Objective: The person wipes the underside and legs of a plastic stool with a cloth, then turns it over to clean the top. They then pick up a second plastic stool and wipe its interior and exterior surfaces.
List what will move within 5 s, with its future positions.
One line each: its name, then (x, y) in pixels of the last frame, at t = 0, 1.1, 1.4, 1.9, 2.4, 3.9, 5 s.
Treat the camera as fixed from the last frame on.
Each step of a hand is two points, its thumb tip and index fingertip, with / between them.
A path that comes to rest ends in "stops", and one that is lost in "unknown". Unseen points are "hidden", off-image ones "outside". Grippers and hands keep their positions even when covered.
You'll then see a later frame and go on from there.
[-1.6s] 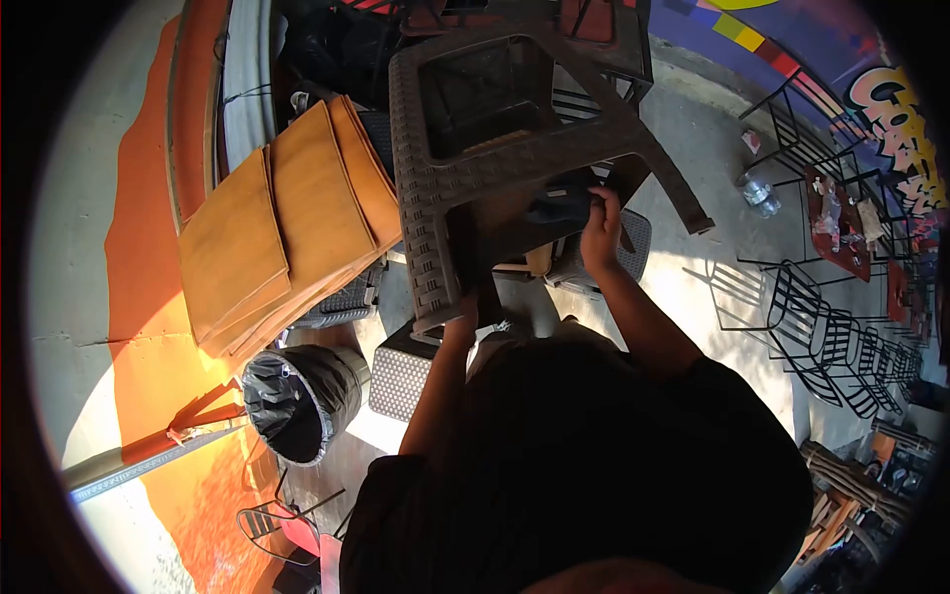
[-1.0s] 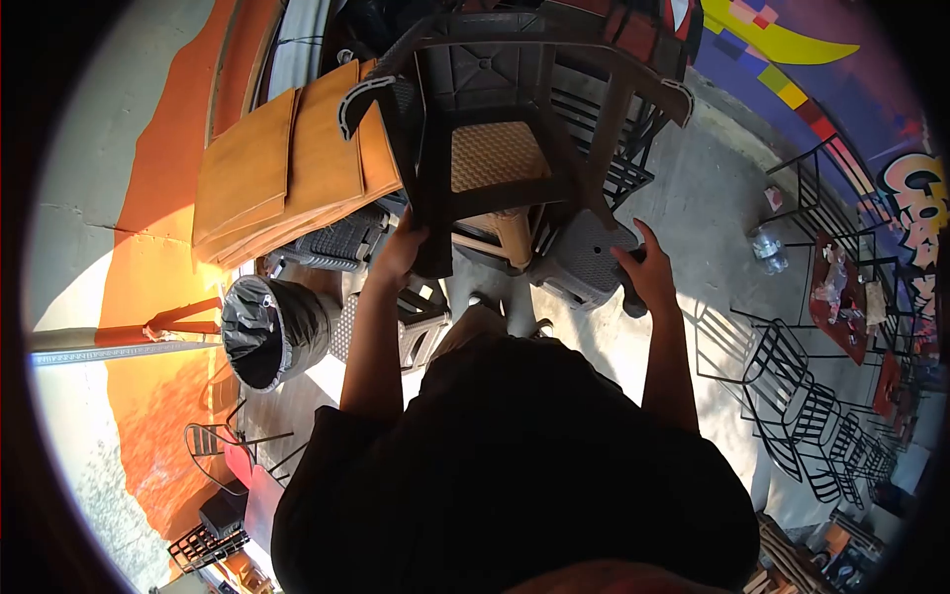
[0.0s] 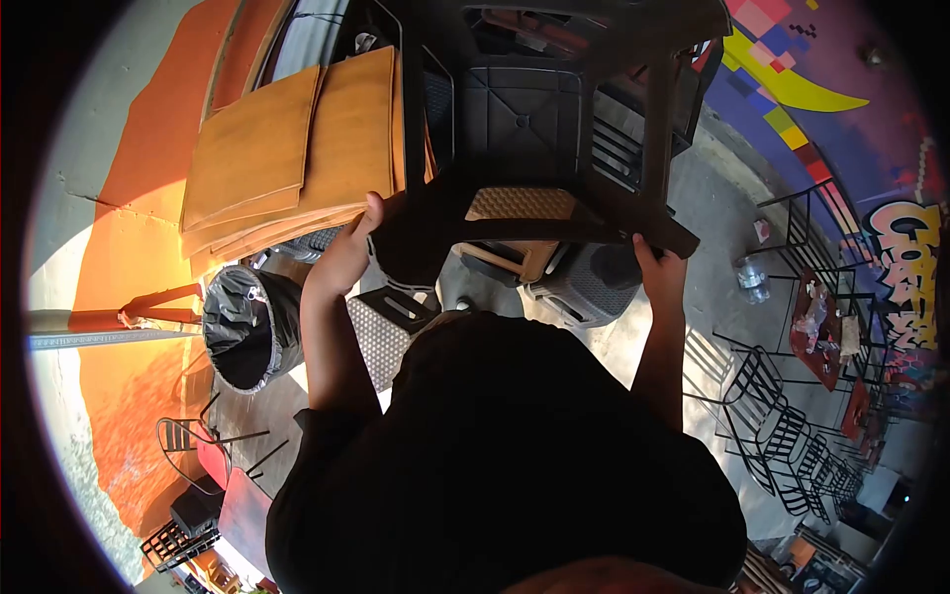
dark brown basket-weave plastic stool: (520, 126) (522, 108) (540, 124) (540, 124) (540, 124) (524, 139) (517, 130)
dark blue cloth: (620, 261) (625, 247) (631, 237) (654, 254) (641, 244) (572, 192) (547, 193)
left hand: (367, 194)/(398, 201) (418, 154)/(381, 121) (494, 272)/(494, 260) (647, 254)/(648, 233) (677, 282)/(677, 270) (530, 266)/(508, 236) (523, 263)/(507, 231)
right hand: (636, 236)/(642, 223) (664, 250)/(668, 223) (668, 242)/(663, 229) (669, 247)/(664, 239) (650, 261)/(643, 257) (551, 197)/(552, 187) (539, 206)/(536, 197)

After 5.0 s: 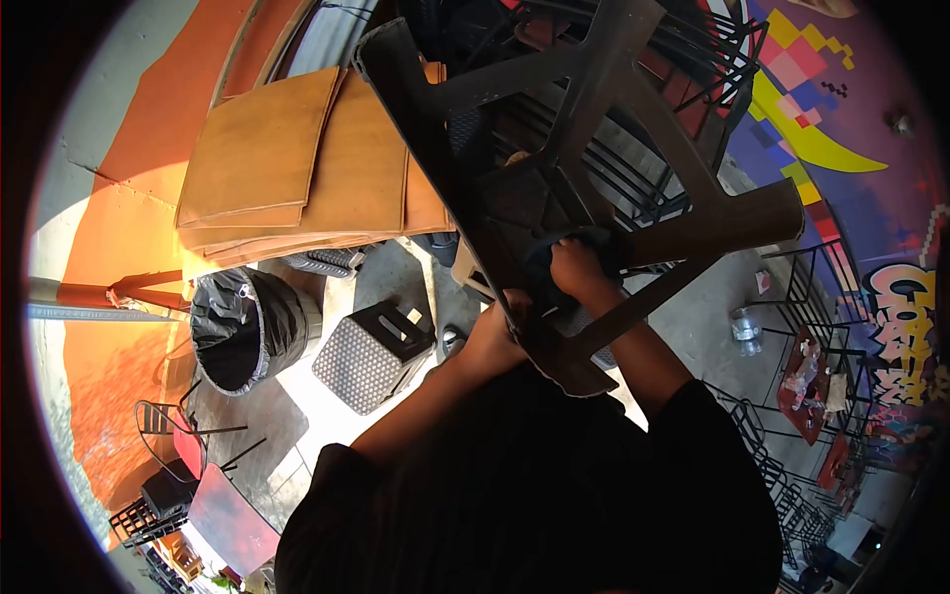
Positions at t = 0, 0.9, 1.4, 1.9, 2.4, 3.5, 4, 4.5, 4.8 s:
dark brown basket-weave plastic stool: (557, 200) (567, 203) (574, 194) (574, 197) (578, 196) (565, 206) stops
dark blue cloth: (567, 249) (558, 256) (558, 251) (566, 260) (564, 246) (534, 238) (523, 235) (519, 229) (539, 229)
right hand: (557, 263)/(554, 252) (563, 270)/(562, 267) (553, 278)/(546, 272) (544, 298)/(543, 297) (561, 287)/(561, 284) (518, 279)/(514, 255) (519, 276)/(516, 244) (506, 257)/(502, 228) (556, 207)/(556, 199)

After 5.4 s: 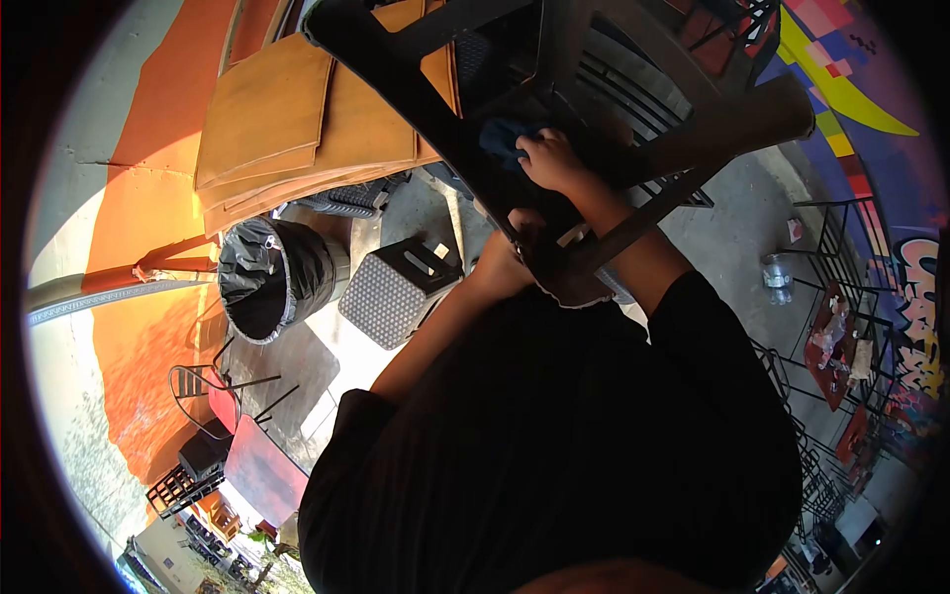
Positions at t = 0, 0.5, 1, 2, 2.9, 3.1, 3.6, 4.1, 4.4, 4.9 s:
dark brown basket-weave plastic stool: (542, 111) (568, 120) (568, 120) (567, 134) (568, 139) stops
dark blue cloth: (508, 140) (525, 139) (520, 140) (529, 171) (535, 189) (537, 183) (572, 119) (581, 119) (614, 85) (572, 125)
left hand: (556, 270)/(539, 224) (544, 265)/(524, 221) (540, 261)/(526, 220) (537, 260)/(518, 230) (539, 267)/(519, 231) (533, 262)/(514, 228) (525, 263)/(511, 223) (529, 272)/(514, 220) stops
right hand: (523, 161)/(520, 148) (543, 144)/(542, 133) (535, 146)/(535, 136) (508, 217)/(507, 203) (506, 244)/(510, 239) (511, 226)/(516, 216) (577, 145)/(574, 136) (605, 102)/(608, 95) (643, 81)/(661, 69) (568, 152)/(566, 139)

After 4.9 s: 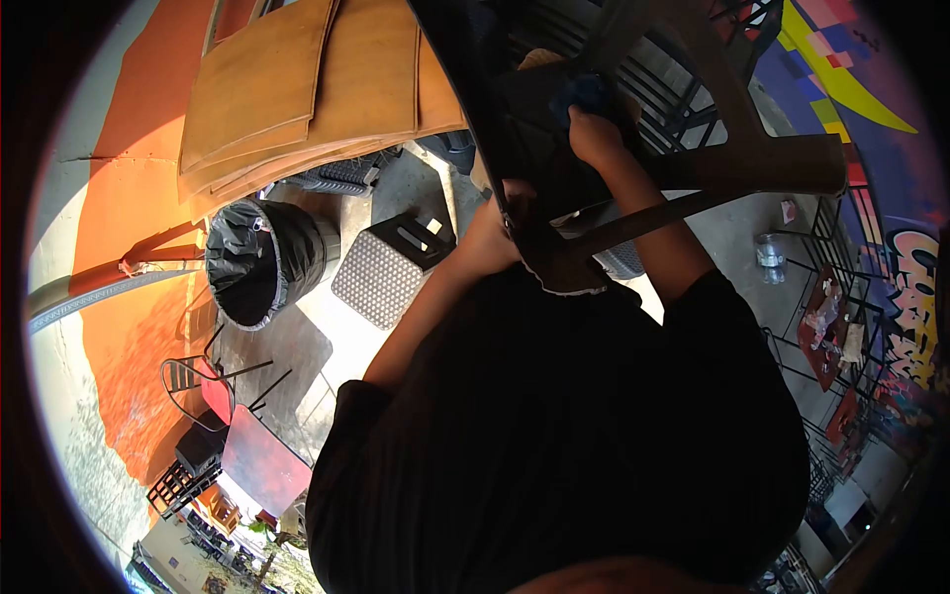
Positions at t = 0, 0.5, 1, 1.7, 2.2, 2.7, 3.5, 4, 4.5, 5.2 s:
dark brown basket-weave plastic stool: (591, 119) (588, 112) (593, 106) (593, 139) (599, 154) (607, 160) (552, 123) (526, 111) (478, 164) (343, 328)
dark blue cloth: (582, 98) (582, 111) (584, 103) (556, 107) (535, 117) (565, 108) (662, 228) (660, 226) (547, 272) (346, 353)
left hand: (545, 245)/(529, 192) (544, 238)/(534, 188) (545, 253)/(531, 193) (531, 250)/(523, 198) (529, 259)/(524, 203) (525, 257)/(530, 196) (545, 237)/(509, 175) (529, 235)/(499, 213) (417, 374)/(362, 351) (246, 423)/(264, 402)
right hand: (578, 125)/(574, 112) (571, 136)/(564, 129) (578, 123)/(578, 113) (568, 99)/(572, 94) (549, 107)/(549, 98) (521, 110)/(517, 105) (674, 248)/(692, 235) (645, 236)/(679, 190) (563, 334)/(556, 268) (311, 347)/(331, 333)

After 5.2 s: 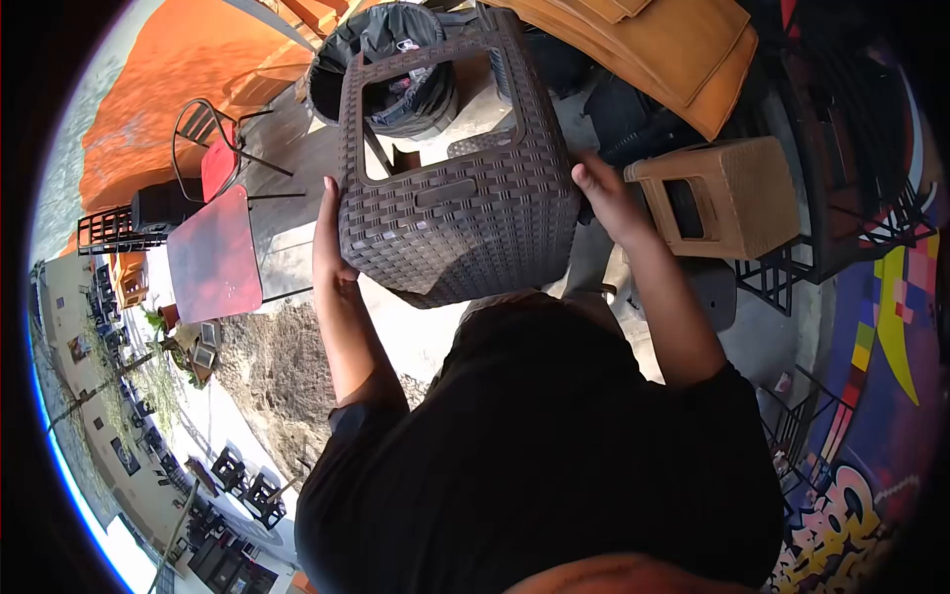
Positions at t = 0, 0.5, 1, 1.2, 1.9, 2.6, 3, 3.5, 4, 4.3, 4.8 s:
dark brown basket-weave plastic stool: (457, 186) (491, 202) (512, 218) (507, 209) (493, 198) (492, 170) stops
dark blue cloth: (585, 205) (584, 192) (584, 199) (581, 193) (663, 346) (646, 411) (671, 371) (678, 327) (682, 326) (675, 324) (717, 391)
gray-brown zigzag-textured plastic stool: (701, 294) (701, 294) (701, 294) (701, 294) (701, 294) (701, 294) (701, 294) (712, 298) (717, 295) (708, 296) (756, 341)
left hand: (328, 179)/(366, 177) (389, 157)/(411, 159) (430, 174)/(428, 165) (455, 172)/(442, 161) (449, 162)/(445, 157) (477, 181)/(466, 176) (508, 318)/(506, 307) (528, 392)/(516, 381) (525, 406)/(510, 398) (515, 403)/(502, 391) (529, 311)/(527, 298)
right hand: (573, 166)/(565, 174) (574, 133)/(556, 158) (572, 147)/(560, 163) (587, 171)/(585, 176) (688, 345)/(681, 344) (667, 416)/(656, 414) (686, 367)/(688, 364) (688, 303)/(703, 301) (693, 301)/(708, 301) (687, 300)/(700, 298) (739, 363)/(741, 362)

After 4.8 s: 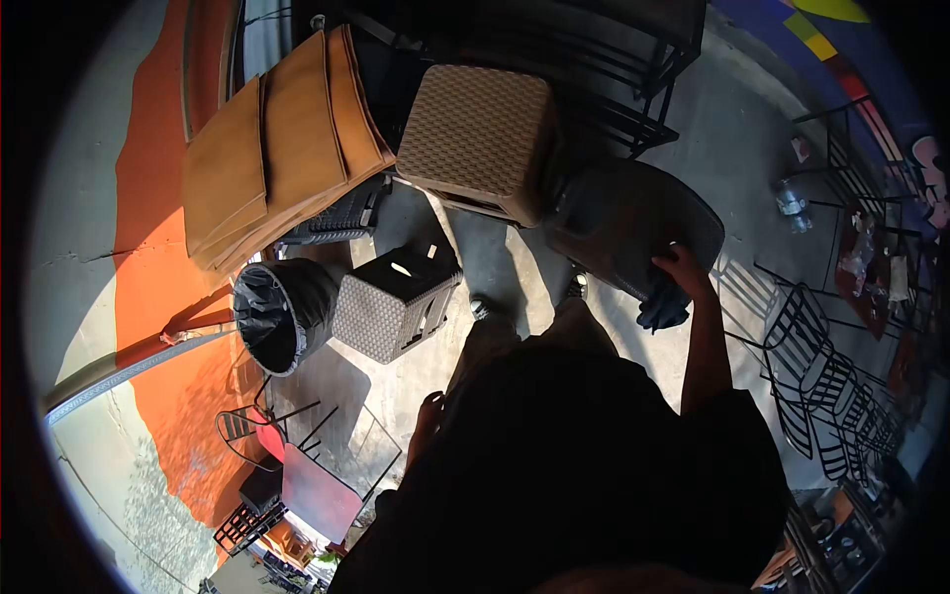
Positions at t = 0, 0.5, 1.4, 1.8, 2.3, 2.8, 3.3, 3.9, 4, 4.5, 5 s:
dark blue cloth: (663, 304) (671, 518) (668, 319) (708, 305) (654, 273) (592, 240) (646, 243) (654, 168) (633, 168) (640, 198) (666, 228)
gray-brown zigzag-textured plastic stool: (638, 227) (676, 331) (582, 156) (598, 154) (475, 86) (413, 75) (445, 75) (429, 72) (440, 91) stops
left hand: (446, 398)/(443, 388) (393, 314)/(396, 310) (421, 187)/(461, 196) (475, 175)/(484, 176) (279, 163)/(262, 128) (304, 101)/(267, 87) (334, 64)/(310, 52) (442, 138)/(440, 111) (532, 182)/(533, 152) (647, 196)/(638, 174) (697, 305)/(713, 287)
right hand: (654, 259)/(669, 245) (746, 487)/(772, 461) (678, 245)/(690, 214) (712, 231)/(721, 203) (656, 236)/(673, 204) (637, 232)/(649, 214) (702, 245)/(711, 228) (687, 189)/(689, 166) (678, 183)/(680, 160) (670, 210)/(668, 186) (647, 242)/(645, 226)

